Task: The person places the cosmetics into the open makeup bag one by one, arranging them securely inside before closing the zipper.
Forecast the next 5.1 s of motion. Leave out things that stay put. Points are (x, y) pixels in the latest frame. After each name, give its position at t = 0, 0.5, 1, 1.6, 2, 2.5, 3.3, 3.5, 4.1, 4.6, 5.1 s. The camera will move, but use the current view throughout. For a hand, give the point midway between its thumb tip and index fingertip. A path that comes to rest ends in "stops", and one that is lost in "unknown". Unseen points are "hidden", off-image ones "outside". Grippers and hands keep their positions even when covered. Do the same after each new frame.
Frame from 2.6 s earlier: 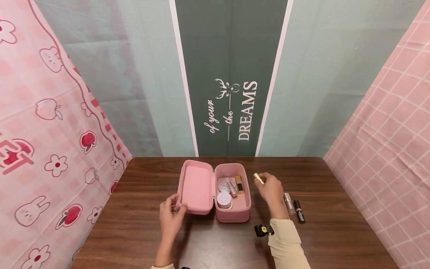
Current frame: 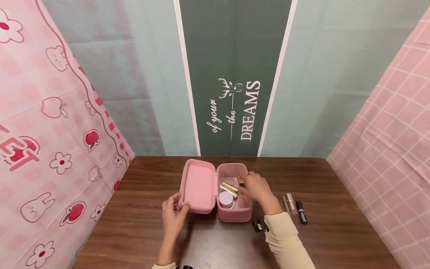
black lipstick tube: (302, 211) (302, 211) (302, 211) (302, 211) (302, 211) (302, 211) (300, 208) (301, 207) (301, 204) (293, 194) (282, 185)
right hand: (245, 186) (256, 191) (270, 197) (285, 205) (299, 203) (308, 206) (308, 212) (310, 212) (310, 207) (300, 197) (288, 187)

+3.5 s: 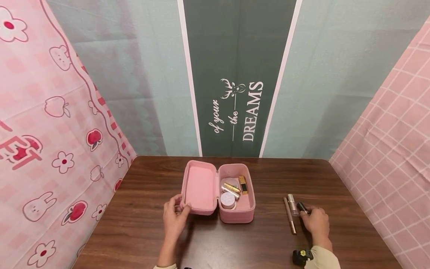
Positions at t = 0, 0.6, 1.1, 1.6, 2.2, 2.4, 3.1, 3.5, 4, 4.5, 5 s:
black lipstick tube: (304, 209) (304, 205) (296, 196) (284, 187) (261, 177) (254, 176) (241, 171) (238, 173) (231, 182) stops
right hand: (312, 214) (313, 209) (302, 198) (290, 189) (267, 180) (260, 179) (246, 176) (243, 175) (244, 175) (238, 186) (251, 190)

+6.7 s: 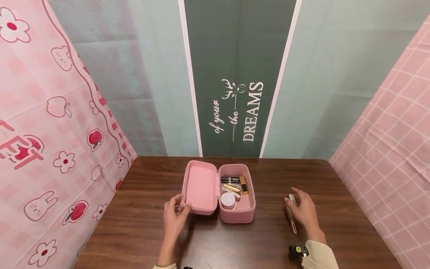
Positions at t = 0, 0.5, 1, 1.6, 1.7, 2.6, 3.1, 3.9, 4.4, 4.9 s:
clear tube with silver cap: (293, 200) (293, 201) (293, 202) (297, 198) (297, 197) (289, 197) (273, 190) (253, 185) (243, 197) (243, 206)
right hand: (296, 195) (301, 203) (302, 208) (304, 202) (304, 200) (296, 200) (279, 194) (258, 189) (255, 192) (254, 193)

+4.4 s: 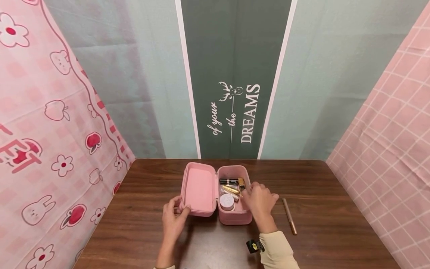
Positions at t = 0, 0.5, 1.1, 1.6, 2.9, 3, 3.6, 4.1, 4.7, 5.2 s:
clear tube with silver cap: (242, 198) (242, 207) stops
slim rose-gold makeup pencil: (290, 216) (290, 216) (290, 216) (290, 216) (290, 216) (290, 216) (287, 212) (288, 207) (287, 203) (279, 196)
right hand: (253, 192) (253, 194) (255, 201) (266, 207) (296, 212) (296, 212) (295, 216) (297, 210) (295, 207) (286, 199)

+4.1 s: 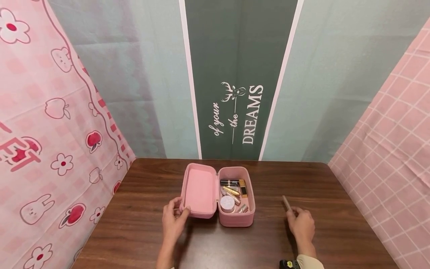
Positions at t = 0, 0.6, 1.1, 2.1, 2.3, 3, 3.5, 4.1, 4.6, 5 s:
slim rose-gold makeup pencil: (290, 210) (289, 206) (281, 198) (260, 188) (254, 186) (242, 200) stops
right hand: (299, 214) (296, 210) (288, 202) (266, 190) (260, 188) (255, 187) (257, 197) (256, 213) (256, 215) (259, 217)

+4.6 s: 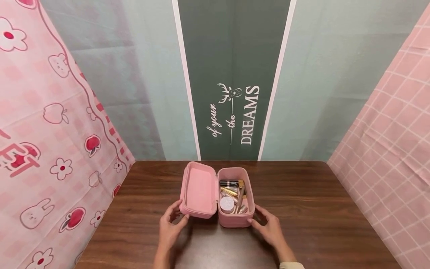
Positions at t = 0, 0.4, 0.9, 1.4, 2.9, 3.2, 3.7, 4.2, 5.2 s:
pink makeup case: (219, 195) (220, 194) (225, 193) (229, 192) (234, 193) stops
left hand: (187, 210) (190, 205) (202, 202) (214, 203) (217, 206) (214, 205) (219, 203) (218, 209) (213, 209)
right hand: (255, 215) (258, 217) (258, 217) (258, 217) (261, 197) (245, 189) (228, 188) (229, 188) (230, 181)

